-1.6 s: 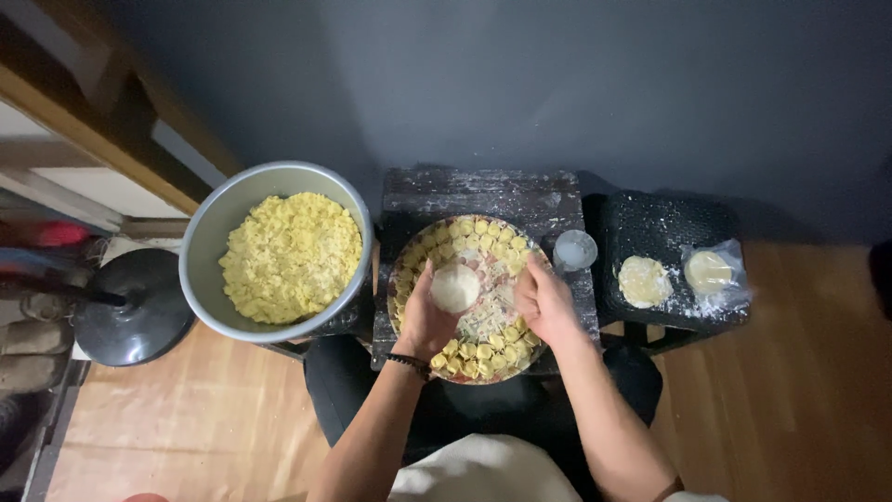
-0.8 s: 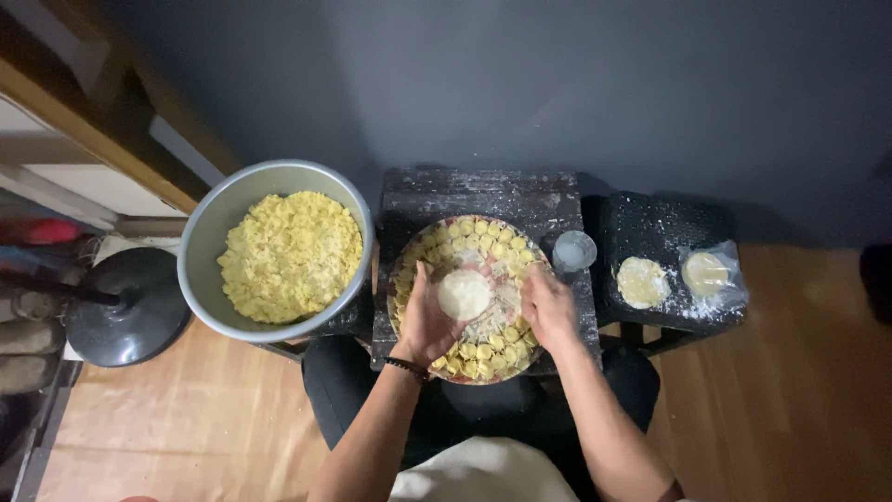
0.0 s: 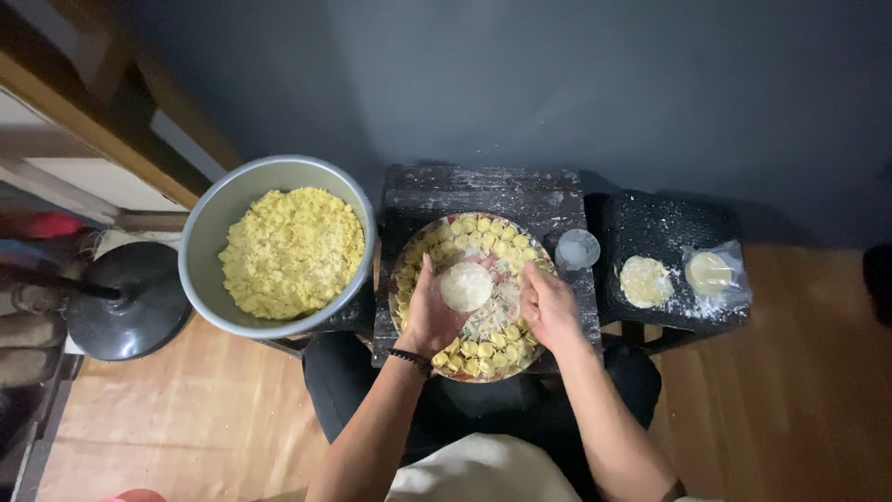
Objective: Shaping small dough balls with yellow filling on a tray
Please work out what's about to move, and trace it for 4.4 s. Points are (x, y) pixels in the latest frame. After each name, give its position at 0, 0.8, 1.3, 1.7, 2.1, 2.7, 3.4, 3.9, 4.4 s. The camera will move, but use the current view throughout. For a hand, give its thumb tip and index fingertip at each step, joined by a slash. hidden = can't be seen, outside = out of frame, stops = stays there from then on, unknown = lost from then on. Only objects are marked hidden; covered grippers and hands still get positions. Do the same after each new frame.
round dough wrapper (dumpling): (466, 286) (468, 289) (472, 289) (480, 301) (479, 289) (487, 292) (483, 297) (486, 291) (487, 299)
small ball of yellow filling: hidden hidden (509, 289) (491, 293) hidden hidden hidden hidden hidden
left hand: (426, 251)/(482, 255) (433, 254)/(483, 257) (450, 258)/(483, 263) (480, 268)/(496, 272) (501, 289)/(502, 279) (498, 295)/(503, 266) (507, 300)/(508, 286) (495, 287)/(495, 277) (499, 302)/(496, 287)
right hand: (527, 261)/(527, 287) (524, 276)/(510, 281) (495, 299)/(491, 274) (485, 298)/(489, 282) (492, 312)/(491, 281) (498, 297)/(502, 290) stops

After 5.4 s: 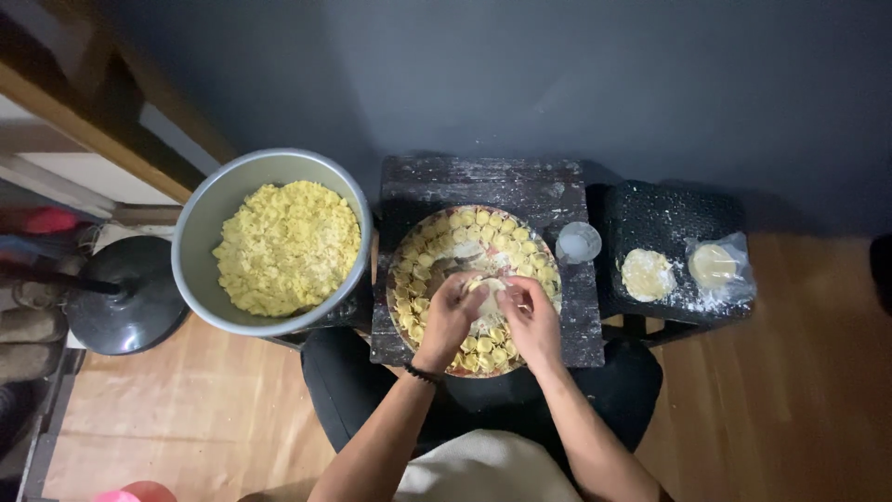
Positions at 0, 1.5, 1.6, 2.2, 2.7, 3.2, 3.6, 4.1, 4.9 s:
round dough wrapper (dumpling): (486, 291) (491, 295) (489, 292) (486, 290) (490, 295) (503, 301) (501, 303) (500, 310) (496, 317)
left hand: (493, 291)/(489, 277) (498, 291)/(500, 275) (491, 288)/(494, 274) (490, 287)/(491, 274) (491, 293)/(495, 278) (511, 333)/(517, 289) (507, 324)/(502, 286) (514, 331)/(508, 291) (537, 339)/(531, 302)
right hand: (499, 298)/(506, 282) (509, 300)/(505, 288) (513, 301)/(509, 284) (499, 305)/(500, 288) (500, 310)/(496, 294) (523, 305)/(518, 289) (516, 312)/(520, 291) (517, 310)/(519, 298) (521, 330)/(510, 305)

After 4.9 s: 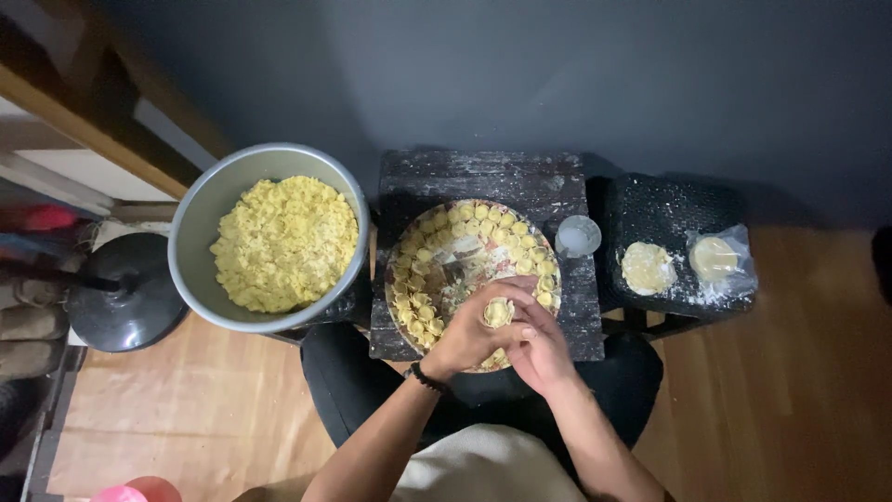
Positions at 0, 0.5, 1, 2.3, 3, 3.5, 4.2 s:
left hand: (539, 335)/(532, 297) (538, 317)/(521, 304) (535, 306)/(517, 301) (531, 300)/(518, 298) (522, 302)/(505, 308) (532, 307)/(510, 310) (526, 302)/(505, 305)
right hand: (522, 325)/(511, 300) (518, 313)/(506, 297) (521, 313)/(513, 301) (510, 305)/(506, 308) stops

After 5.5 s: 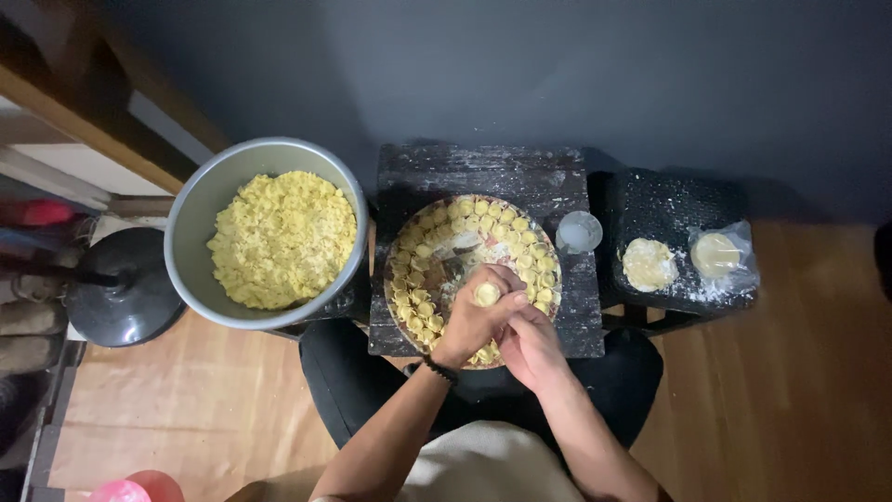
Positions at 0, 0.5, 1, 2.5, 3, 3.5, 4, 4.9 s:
round dough wrapper (dumpling): (486, 294) (490, 304) (488, 292) (533, 321) (533, 289) hidden hidden hidden
left hand: (527, 296)/(507, 295) (521, 295)/(506, 299) (524, 286)/(515, 289) (520, 331)/(520, 298) (510, 316)/(513, 299) (510, 324)/(516, 312) (496, 301)/(500, 291) (539, 315)/(539, 269)
right hand: (500, 305)/(499, 307) (487, 299)/(507, 317) (502, 314)/(502, 310) (536, 318)/(542, 309) (529, 291)/(532, 275) (505, 297)/(502, 289) (499, 292)/(507, 285) (522, 271)/(513, 260)

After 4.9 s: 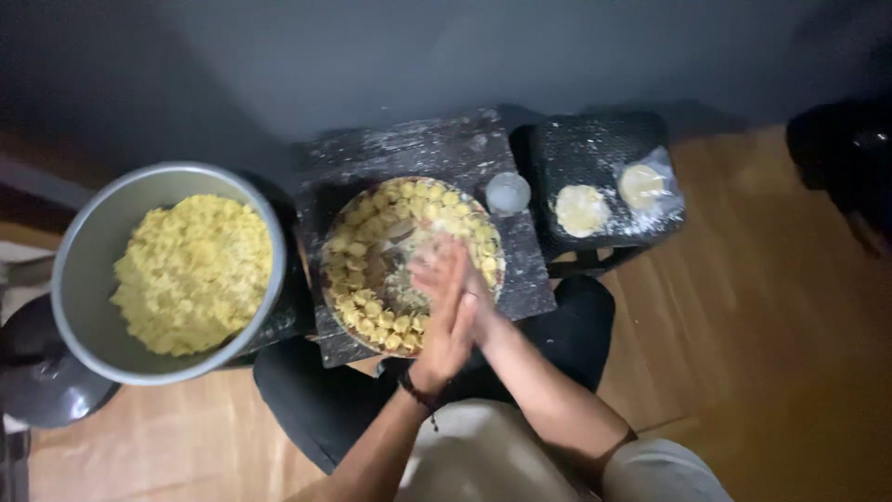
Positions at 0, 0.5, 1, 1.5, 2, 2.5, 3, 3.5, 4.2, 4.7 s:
round floured dough wrapper: (581, 209) (581, 209) (581, 209) (610, 188) (566, 203) (575, 207) (571, 202) (592, 196) (483, 259) (462, 255)
left hand: (472, 294)/(464, 247) (424, 255)/(475, 253) (434, 295)/(439, 280) (442, 307)/(449, 294) (474, 294)/(477, 286) (445, 297)/(450, 287) (445, 302)/(452, 293) (451, 303)/(457, 296) (483, 255)/(476, 253) (463, 258)/(449, 234)
right hand: (452, 250)/(445, 240) (464, 292)/(462, 272) (597, 214)/(601, 205) (629, 185)/(626, 185) (564, 199)/(562, 190) (578, 207)/(584, 199) (569, 205)/(580, 200) (604, 190)/(606, 192) (497, 258)/(498, 252) (474, 273)/(485, 239)

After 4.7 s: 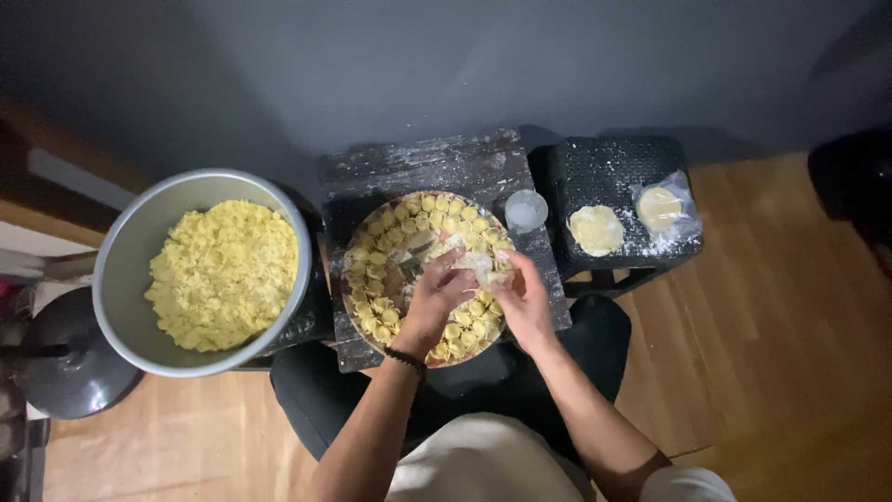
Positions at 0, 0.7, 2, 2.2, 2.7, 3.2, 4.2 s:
round floured dough wrapper: (481, 268) (474, 277) (466, 286) (460, 280) (466, 284) (464, 284) (452, 274)
left hand: (482, 271)/(469, 247) (474, 281)/(468, 267) (471, 276)/(465, 271) (463, 271)/(460, 269) (478, 286)/(464, 268) (471, 283)/(465, 264) (454, 263)/(451, 255)
right hand: (491, 286)/(503, 253) (485, 279)/(484, 277) (482, 271)/(484, 245) (471, 281)/(474, 258) (474, 275)/(477, 271) (473, 273)/(475, 271) (469, 262)/(471, 254)

